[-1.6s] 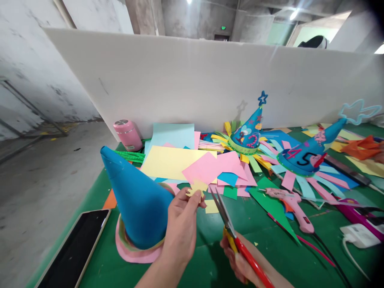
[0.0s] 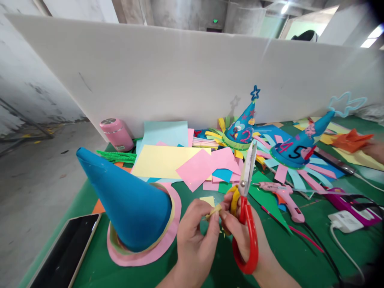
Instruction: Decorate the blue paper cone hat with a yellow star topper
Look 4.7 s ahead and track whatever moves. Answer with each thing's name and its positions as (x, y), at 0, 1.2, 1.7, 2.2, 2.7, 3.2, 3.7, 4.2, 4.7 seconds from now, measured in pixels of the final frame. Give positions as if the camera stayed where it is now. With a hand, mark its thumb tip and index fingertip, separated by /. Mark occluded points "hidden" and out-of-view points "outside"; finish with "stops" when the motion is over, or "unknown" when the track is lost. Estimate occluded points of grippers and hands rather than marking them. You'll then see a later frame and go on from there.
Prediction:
red and yellow handled scissors: hidden (243, 205) (241, 202) (242, 205) (243, 201) (237, 207) (224, 236) (223, 235) (222, 233)
yellow paper star cutout: (215, 210) (211, 205) (210, 205) (209, 202) (213, 207) (202, 192) stops
left hand: (218, 217)/(222, 221) (216, 206)/(210, 211) (216, 205)/(213, 213) (212, 203)/(214, 210) (218, 207)/(217, 213) (204, 196)/(201, 205) (202, 195)/(200, 198) (204, 196)/(203, 202) (203, 196)/(203, 202)

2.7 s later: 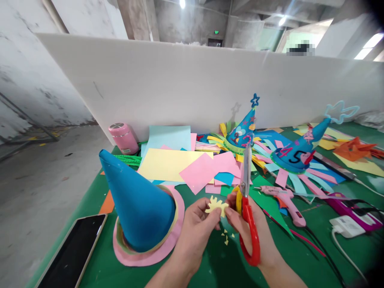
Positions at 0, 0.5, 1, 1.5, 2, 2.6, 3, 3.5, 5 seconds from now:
red and yellow handled scissors: (245, 202) (240, 207) (227, 236) (226, 235) (225, 233) (225, 232) (225, 231) (228, 234) (235, 235)
yellow paper star cutout: (217, 206) (206, 192) (202, 193) (203, 193) (203, 192) (203, 192) (203, 193) (201, 191) (213, 198)
left hand: (222, 206)/(221, 213) (209, 196)/(206, 205) (207, 195)/(205, 198) (208, 196)/(207, 202) (207, 196)/(207, 202) (207, 197)/(207, 203) (208, 196)/(207, 202) (203, 193)/(203, 197) (213, 198)/(213, 208)
right hand: (225, 205)/(229, 200) (227, 214)/(227, 209) (229, 252)/(221, 240) (226, 245)/(216, 245) (225, 244)/(216, 247) (221, 245)/(216, 244) (221, 247)/(215, 239) (229, 248)/(220, 249) (242, 235)/(228, 251)

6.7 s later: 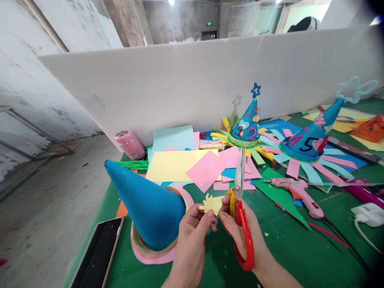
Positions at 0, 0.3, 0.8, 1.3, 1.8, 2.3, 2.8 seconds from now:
red and yellow handled scissors: (239, 205) (229, 212) (227, 211) (238, 215) (238, 214) (231, 219) (224, 223)
yellow paper star cutout: (212, 205) (206, 216) (204, 218) (202, 221) (213, 218) (199, 188) (199, 186)
left hand: (213, 209)/(210, 212) (208, 219)/(206, 219) (205, 218)/(204, 218) (205, 222)/(204, 227) (215, 223)/(214, 231) (199, 189)/(197, 194) (199, 188)/(199, 192)
right hand: (216, 209)/(222, 202) (212, 223)/(216, 212) (207, 226)/(213, 212) (226, 227)/(228, 218) (219, 220)/(224, 211) unknown

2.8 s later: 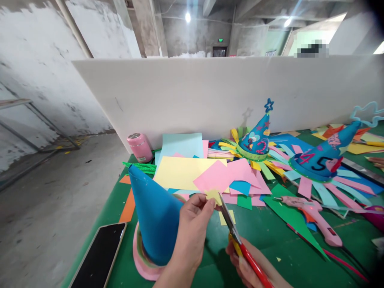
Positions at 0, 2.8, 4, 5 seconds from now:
right hand: (240, 257)/(228, 252) (240, 255)/(235, 264) unknown

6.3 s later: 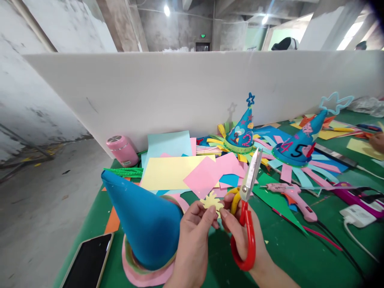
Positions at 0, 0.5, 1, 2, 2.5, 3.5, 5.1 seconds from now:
red and yellow handled scissors: (244, 204) (243, 203) (243, 202) (255, 204) (268, 216) (265, 208) (265, 208)
yellow paper star cutout: (212, 203) (211, 203) (211, 208) (204, 203) (220, 273) outside outside
left hand: (216, 206)/(213, 210) (215, 204)/(214, 208) (217, 210)/(216, 212) (209, 201)/(210, 207) (218, 273)/(227, 287) outside outside
right hand: (218, 208)/(225, 202) (218, 208)/(225, 202) (220, 210)/(227, 202) (233, 209)/(236, 204) (275, 230)/(272, 215) outside (282, 285)/(270, 250)

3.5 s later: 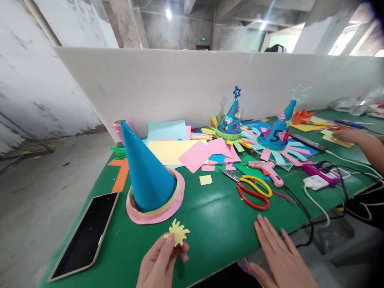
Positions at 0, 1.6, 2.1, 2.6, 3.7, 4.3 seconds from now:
yellow paper star cutout: (178, 233) (176, 220) (179, 219) (194, 213) (198, 188) (197, 188)
left hand: (176, 234)/(183, 241) (176, 222)/(182, 229) (174, 220)/(182, 228) (192, 212)/(198, 223) (199, 185)/(198, 195) (202, 195)/(202, 199)
right hand: (257, 261)/(254, 226) (247, 223)/(241, 202) unknown

